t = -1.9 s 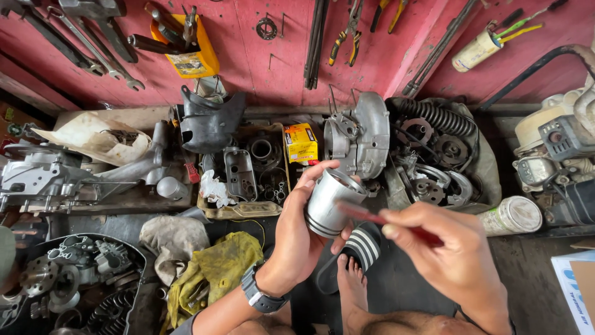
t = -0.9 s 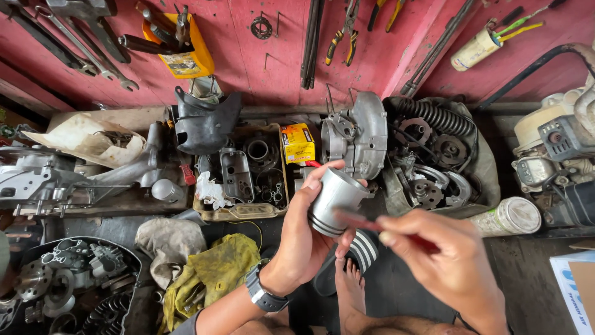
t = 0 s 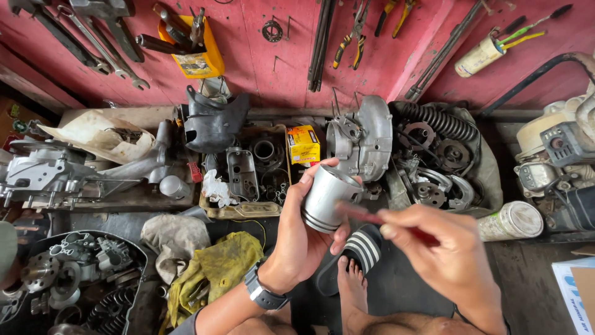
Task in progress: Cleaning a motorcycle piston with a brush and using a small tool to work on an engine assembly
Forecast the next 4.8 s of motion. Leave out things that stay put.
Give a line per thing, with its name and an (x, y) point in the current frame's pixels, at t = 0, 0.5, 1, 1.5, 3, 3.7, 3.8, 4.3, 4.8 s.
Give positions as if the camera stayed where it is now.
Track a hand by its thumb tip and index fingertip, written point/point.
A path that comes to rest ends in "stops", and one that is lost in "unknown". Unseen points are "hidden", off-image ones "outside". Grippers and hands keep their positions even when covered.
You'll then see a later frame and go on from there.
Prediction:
silver piston: (330, 198) (333, 199) (339, 196) (345, 191) (331, 173) (330, 176) (327, 174) (320, 176) (310, 178)
red-handled wire brush: (383, 221) (379, 226) (396, 219) (401, 210) (366, 184) (355, 200) (370, 187) (375, 100) (353, 116)
left hand: (310, 178)/(337, 163) (313, 177)/(340, 163) (320, 178)/(344, 160) (329, 173)/(351, 157) (319, 158)/(340, 155) (315, 160)/(337, 157) (313, 159)/(335, 154) (305, 162)/(327, 156) (295, 163)/(316, 159)
right hand: (386, 231)/(385, 221) (385, 236)/(383, 228) (395, 226)/(397, 215) (402, 213)/(403, 208) (369, 192)/(366, 184) (361, 204)/(359, 199) (369, 192)/(371, 188) (369, 116)/(374, 112) (358, 137)/(367, 122)

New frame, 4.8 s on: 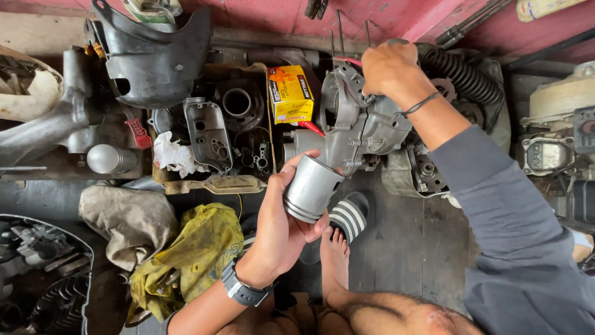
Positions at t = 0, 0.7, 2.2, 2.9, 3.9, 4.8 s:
silver piston: (311, 189) (316, 192) (330, 181) (361, 179) (370, 93) (372, 105)
red-handled wire brush: (359, 62) (369, 36) (382, 18) (527, 3) (576, 141) (546, 145)
thin metal rod: hidden hidden (374, 57) (437, 38) (489, 112) (440, 147)
left hand: (292, 169)/(319, 156) (296, 172)/(326, 160) (316, 167)/(338, 154) (348, 168)/(364, 151) (379, 113)/(371, 96) (388, 120)/(358, 87)
right hand: (361, 95)/(375, 73) (380, 64)/(383, 48) (399, 38)/(383, 43) (473, 32)/(498, 42) (527, 132)/(542, 151) (488, 148)/(508, 149)

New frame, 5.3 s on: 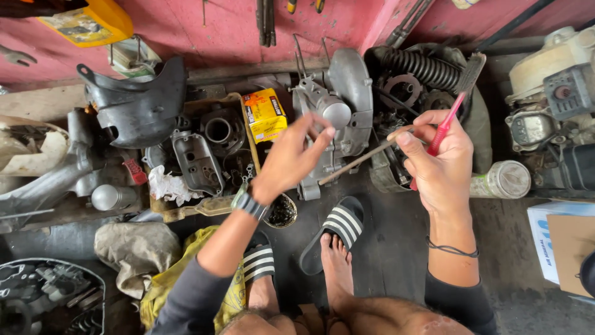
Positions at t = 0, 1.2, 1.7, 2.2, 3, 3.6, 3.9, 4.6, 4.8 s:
red-handled wire brush: (448, 119) (335, 175) (336, 188) (326, 208) (386, 173) (369, 168) (363, 171) (345, 186) (347, 195)
thin metal rod: (363, 159) (297, 163) (303, 163) (303, 164) (316, 180) (325, 197) (314, 193) stops
left hand: (332, 133)/(331, 128) (271, 196)/(282, 220) (272, 200)/(282, 229) (273, 203)/(280, 236) (282, 217)/(278, 252) (303, 213)/(317, 231) (305, 204)/(318, 223) (296, 205)/(307, 233) (297, 206)/(307, 236)
right hand: (400, 132)/(416, 124) (346, 188)/(331, 172) (346, 199)/(331, 185) (340, 214)/(324, 204) (386, 178)/(377, 170) (344, 177)/(336, 176) (356, 177)/(341, 183) (344, 182)/(343, 187) (343, 193)/(340, 195)

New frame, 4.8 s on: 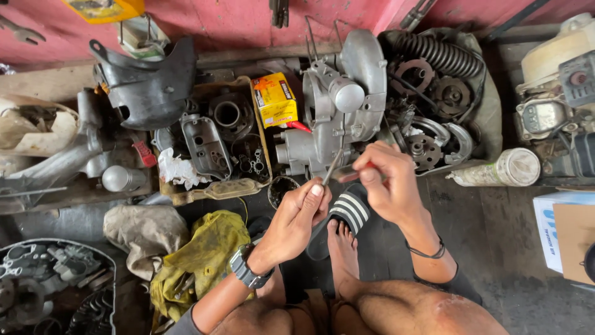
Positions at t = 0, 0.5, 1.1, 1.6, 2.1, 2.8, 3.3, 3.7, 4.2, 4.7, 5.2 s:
red-handled wire brush: (363, 173) (368, 166) (376, 170) (369, 170) (371, 170) (363, 165) (364, 166) (363, 168) (363, 171) (367, 168) (377, 172)
left hand: (314, 183)/(323, 213) (318, 187)/(324, 219) (318, 186)/(328, 205) (327, 189)/(333, 203) (329, 186)/(336, 195) (323, 186)/(332, 195) (322, 187)/(332, 192) (326, 188)/(335, 192) (333, 186)/(340, 188) (332, 188)/(339, 192) (328, 188)/(339, 195)

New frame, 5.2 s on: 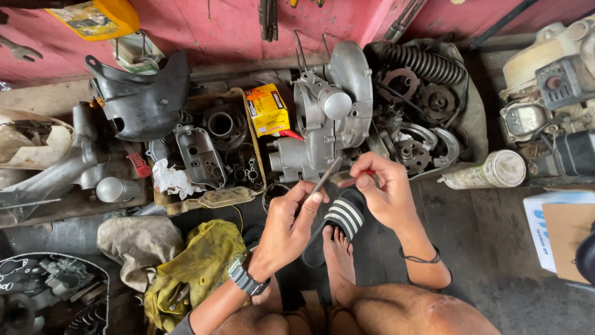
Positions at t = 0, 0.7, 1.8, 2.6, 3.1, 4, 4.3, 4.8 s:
thin metal rod: (324, 180) (326, 178) (329, 183) (331, 184) (330, 184) (338, 194) (336, 200) (342, 207)
left hand: (316, 193)/(326, 200) (308, 192)/(326, 212) (314, 196)/(321, 223) (316, 197)/(324, 222) (322, 199)/(326, 213) (330, 208)/(335, 215) (332, 214)/(339, 212) (336, 223)/(344, 222)
right hand: (351, 174)/(349, 178) (355, 167)/(352, 172) (376, 181)/(364, 176) (376, 182)/(364, 182) (369, 178)/(358, 177) (372, 193)/(358, 192) (368, 181)/(362, 188) (368, 183)/(368, 195)

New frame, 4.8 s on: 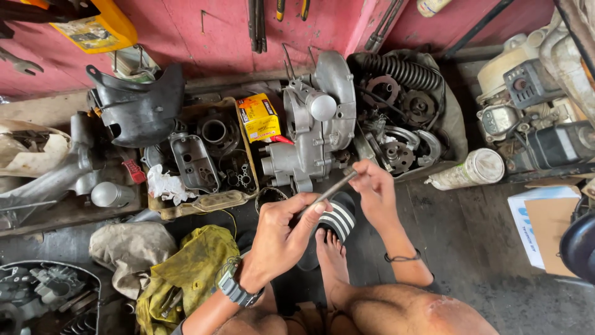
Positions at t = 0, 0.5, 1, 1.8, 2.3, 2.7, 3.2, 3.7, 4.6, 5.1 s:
red-handled wire brush: (354, 175) (352, 176) (351, 177) (338, 185) (361, 182) (384, 173) (379, 166) (339, 188) (344, 177) (345, 177)
thin metal rod: (328, 192) (330, 194) (331, 192) (279, 179) (290, 179) (333, 185) (320, 179) (313, 179) stops
left hand: (322, 206)/(331, 207) (319, 206)/(330, 215) (316, 205)/(331, 222) (281, 178)/(289, 180) (293, 180)/(298, 182) (314, 201)/(320, 197) (308, 194)/(317, 210) (304, 195)/(311, 206) (302, 196)/(309, 204) (297, 193)/(310, 213)
right hand: (354, 176)/(354, 187) (356, 179)/(350, 183) (356, 177)/(352, 184) (324, 194)/(323, 192) (326, 187)/(325, 185) (353, 172)/(348, 171) (378, 172)/(363, 183) (340, 195)/(332, 198) (349, 187)/(337, 185) (350, 187)/(338, 183)

